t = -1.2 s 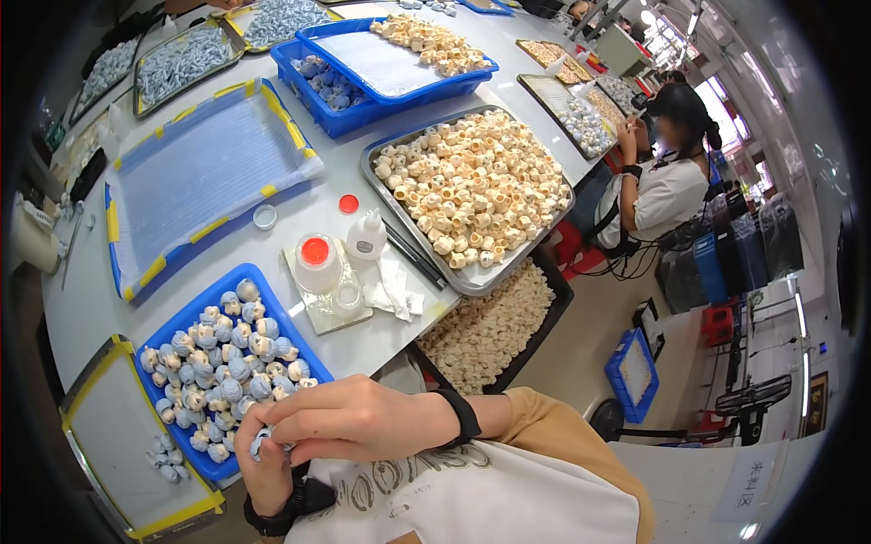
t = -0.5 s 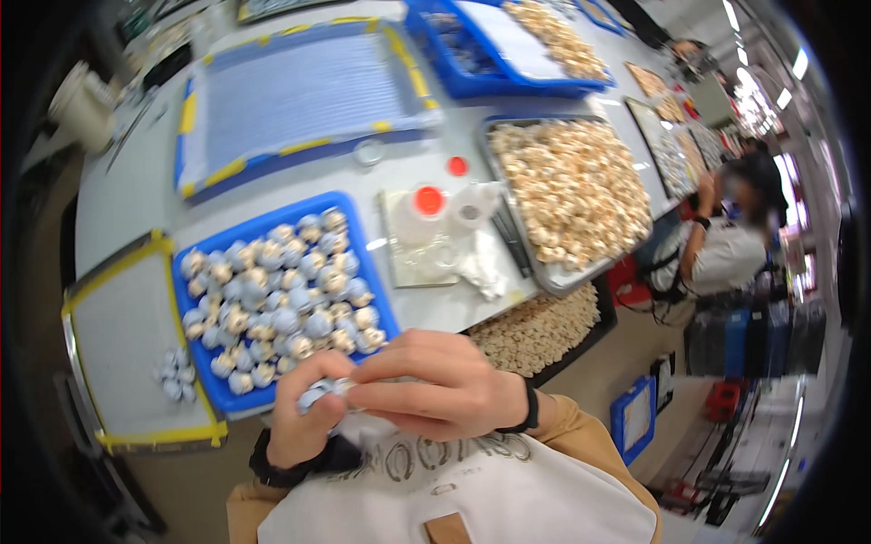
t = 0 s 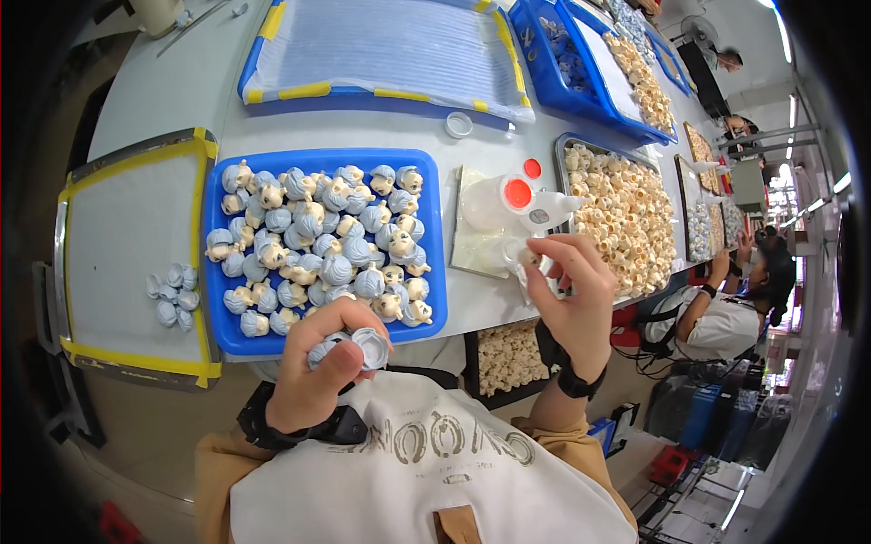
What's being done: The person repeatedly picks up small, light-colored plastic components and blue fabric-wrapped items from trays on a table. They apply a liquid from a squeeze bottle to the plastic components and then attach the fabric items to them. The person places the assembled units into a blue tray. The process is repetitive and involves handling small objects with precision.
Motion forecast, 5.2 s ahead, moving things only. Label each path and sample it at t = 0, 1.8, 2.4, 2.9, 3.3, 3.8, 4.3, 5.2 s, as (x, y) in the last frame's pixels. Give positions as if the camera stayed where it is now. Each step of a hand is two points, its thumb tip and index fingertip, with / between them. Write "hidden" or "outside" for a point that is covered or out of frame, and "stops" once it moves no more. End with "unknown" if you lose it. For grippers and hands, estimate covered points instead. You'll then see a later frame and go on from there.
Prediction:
bunch of light blue doll hair pieces: (327, 352) (359, 349) (348, 325) (349, 345) (350, 333) (348, 309) (365, 338) (378, 339)
cream plastic doll head: (529, 256) (419, 348) (363, 261) hidden hidden hidden hidden hidden
cream plastic doll head: hidden hidden hidden hidden hidden (606, 287) (497, 340) (447, 360)
light blue doll hair piece: (370, 348) hidden (358, 280) hidden hidden hidden hidden hidden
light blue doll hair piece: hidden hidden hidden hidden hidden hidden (387, 326) (405, 324)
left hand: (346, 349)/(380, 346) (404, 336)/(420, 340) (318, 268)/(385, 292) (331, 268)/(384, 340) (338, 286)/(386, 295) (371, 315)/(379, 284) (382, 347)/(414, 301) (396, 358)/(436, 287)
right hand: (534, 268)/(537, 246) (396, 375)/(404, 314) (404, 371)/(442, 254) (594, 272)/(608, 256) (592, 276)/(606, 267) (597, 279)/(605, 271) (489, 356)/(493, 317) (433, 378)/(450, 340)

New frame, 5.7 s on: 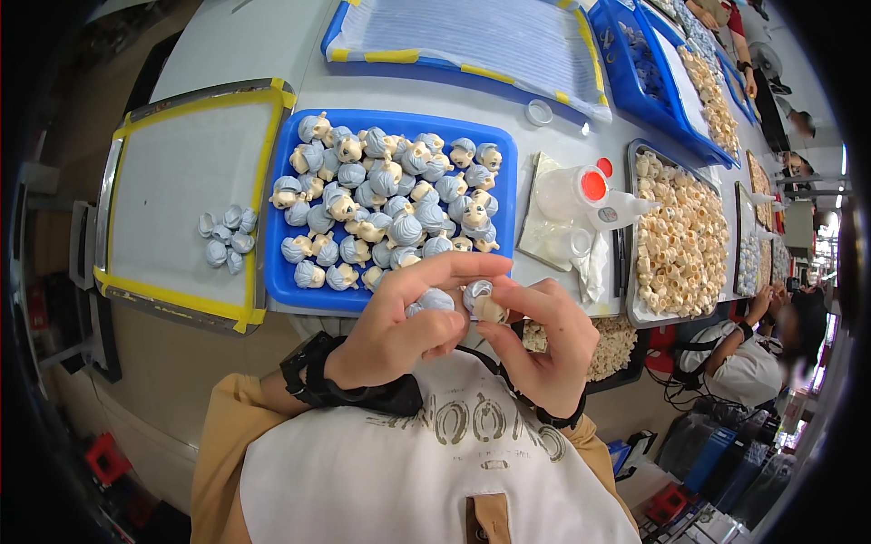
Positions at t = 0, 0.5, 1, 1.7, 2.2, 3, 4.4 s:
bunch of light blue doll hair pieces: (431, 305) (418, 290) (422, 287) (424, 289) (428, 289) (431, 293) (424, 297)
cream plastic doll head: (489, 309) (503, 321) (594, 247) (589, 249) (600, 254) (533, 311) (507, 310)
light blue doll hair piece: (478, 292) (468, 288) (474, 277) (475, 279) (479, 267) (489, 292) (486, 299)
left hand: (454, 321)/(495, 269) (444, 309)/(480, 270) (449, 301)/(480, 252) (451, 310)/(483, 250) (452, 307)/(486, 241) (470, 309)/(492, 269) (479, 326)/(481, 283)
right hand: (478, 328)/(502, 296) (500, 332)/(519, 305) (600, 260)/(607, 234) (595, 265)/(603, 241) (592, 272)/(613, 252) (527, 332)/(539, 285) (500, 331)/(517, 286)

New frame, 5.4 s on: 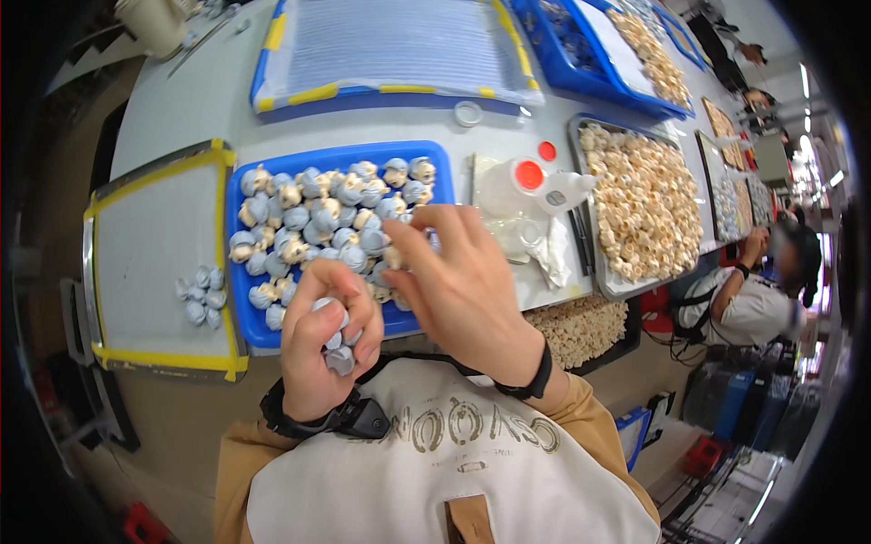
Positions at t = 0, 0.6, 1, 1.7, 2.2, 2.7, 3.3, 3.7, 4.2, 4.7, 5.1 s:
bunch of light blue doll hair pieces: (336, 337) (378, 328) (376, 336) (395, 349) (397, 351) (385, 340) (374, 330) (367, 330) (372, 327) (377, 332) (370, 332)
cream plastic doll head: hidden hidden hidden (567, 331) (447, 338) (457, 335) (541, 236) (540, 238) (538, 286) (447, 337) (441, 330)
light blue doll hair piece: hidden hidden (407, 306) (430, 328) (432, 336) (438, 328) (430, 312) (424, 312) (431, 316) (434, 321) (425, 319)
left hand: (331, 298)/(352, 295) (385, 307)/(431, 289) (415, 323)/(442, 275) (442, 351)/(453, 290) (446, 361)/(450, 317) (439, 353)/(440, 306) (420, 317)/(426, 296) (411, 313)/(425, 292) (413, 315)/(432, 299) (427, 328)/(438, 313) (420, 330)/(427, 311)
right hand: (396, 279)/(399, 228) (622, 250)/(628, 240) (613, 243)/(620, 237) (554, 341)/(570, 309) (466, 343)/(445, 315) (457, 353)/(462, 315) (544, 247)/(551, 223) (544, 250)/(552, 228) (521, 304)/(542, 267) (455, 353)/(452, 319) (443, 352)/(448, 316)

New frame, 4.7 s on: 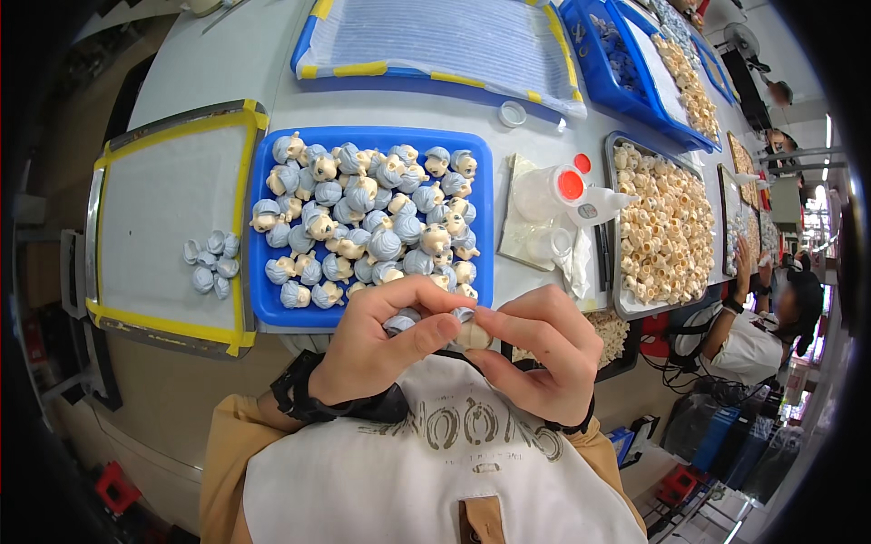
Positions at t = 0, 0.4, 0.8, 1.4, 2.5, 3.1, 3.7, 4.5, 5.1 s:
cream plastic doll head: (474, 335) (469, 328) (451, 344) (467, 341) (473, 317) hidden hidden hidden hidden
cream plastic doll head: hidden hidden hidden hidden hidden hidden (593, 335) (497, 331) (586, 249)
light blue doll hair piece: (461, 317) (453, 314) (453, 323) (452, 336) (466, 337) hidden hidden hidden hidden
left hand: (456, 324)/(465, 309) (451, 326)/(455, 307) (437, 304)/(455, 316) (439, 300)/(459, 329) (435, 330)/(464, 319) (382, 272)/(415, 329) (468, 319)/(502, 310) (478, 347)/(488, 332) (450, 308)/(478, 297)
right hand: (477, 352)/(483, 317) (466, 350)/(480, 314) (425, 368)/(446, 290) (437, 363)/(459, 300) (442, 378)/(471, 263) (642, 275)/(647, 262) (574, 338)/(603, 316) (480, 348)/(493, 298) (587, 263)/(597, 235)

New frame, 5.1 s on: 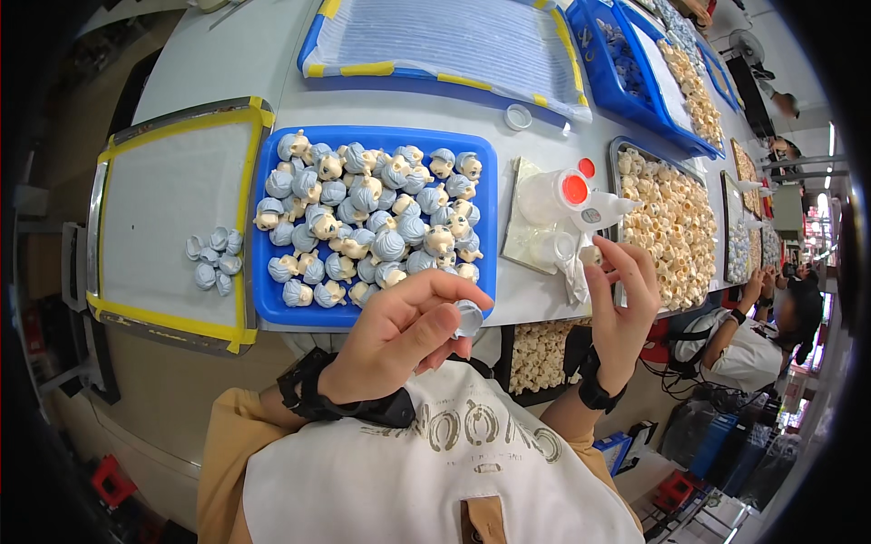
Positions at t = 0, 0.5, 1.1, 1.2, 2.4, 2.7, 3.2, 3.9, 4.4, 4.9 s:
bunch of light blue doll hair pieces: hidden hidden (422, 326) (424, 326) (427, 343) (413, 335) (378, 315) (426, 336) hidden hidden
cream plastic doll head: (589, 254) (574, 250) (577, 283) (555, 312) (491, 347) (473, 304) hidden hidden hidden hidden
cream plastic doll head: hidden hidden hidden hidden hidden hidden hidden (662, 287) (548, 326) (507, 334)
light blue doll hair piece: (465, 318) (464, 315) (479, 321) (480, 324) (475, 349) (469, 324) hidden hidden hidden hidden
light blue doll hair piece: hidden hidden hidden hidden hidden hidden hidden (452, 324) (489, 328) (486, 330)
left hand: (454, 310)/(481, 300) (453, 310)/(472, 293) (469, 330)/(483, 298) (473, 336)/(485, 301) (482, 348)/(468, 358) (447, 307)/(463, 329) (372, 255)/(402, 267) (450, 298)/(484, 297) (471, 350)/(504, 306) (474, 352)/(499, 315)
right hand: (590, 267)/(601, 240) (575, 263)/(582, 230) (568, 300)/(587, 272) (552, 323)/(574, 292) (457, 379)/(482, 314) (471, 395)/(496, 254) (655, 276)/(662, 263) (658, 289)/(660, 274) (539, 337)/(550, 306) (497, 350)/(509, 320)

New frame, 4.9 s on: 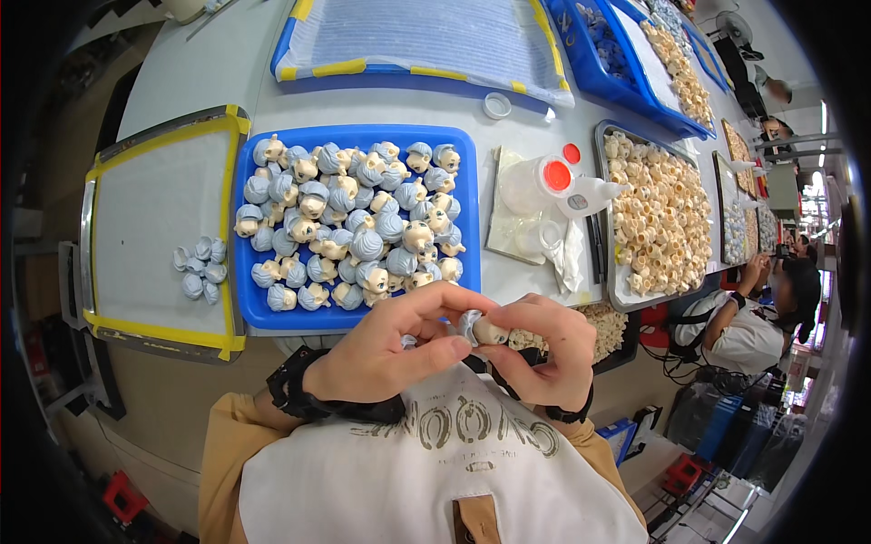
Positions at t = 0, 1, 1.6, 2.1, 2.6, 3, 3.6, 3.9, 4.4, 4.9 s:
bunch of light blue doll hair pieces: hidden (421, 307) (415, 312) (416, 318) (423, 337) (384, 307) (448, 330) (454, 336) (444, 345) (466, 321)
cream plastic doll head: (491, 330) (561, 243) (530, 322) (489, 330) (491, 338) (388, 230) (406, 85) stops
cream plastic doll head: hidden hidden hidden hidden hidden hidden hidden (532, 343) (476, 352) (563, 240)
light blue doll hair piece: (470, 326) (456, 299) (468, 319) (469, 324) (475, 339) (393, 250) (413, 82) stops
left hand: (460, 349)/(485, 310) (439, 312)/(469, 269) (458, 341)/(465, 293) (463, 339)/(469, 282) (468, 351)/(482, 312) (353, 247)/(426, 260) (451, 326)/(481, 319) (478, 354)/(492, 334) (473, 368)/(484, 344) (448, 332)/(485, 290)
right hand: (485, 346)/(494, 315) (565, 255)/(575, 235) (524, 333)/(544, 297) (479, 362)/(490, 306) (467, 364)/(486, 310) (555, 307)/(584, 259) (627, 266)/(639, 261) (527, 348)/(545, 330) (482, 363)/(487, 331) (571, 251)/(575, 225)

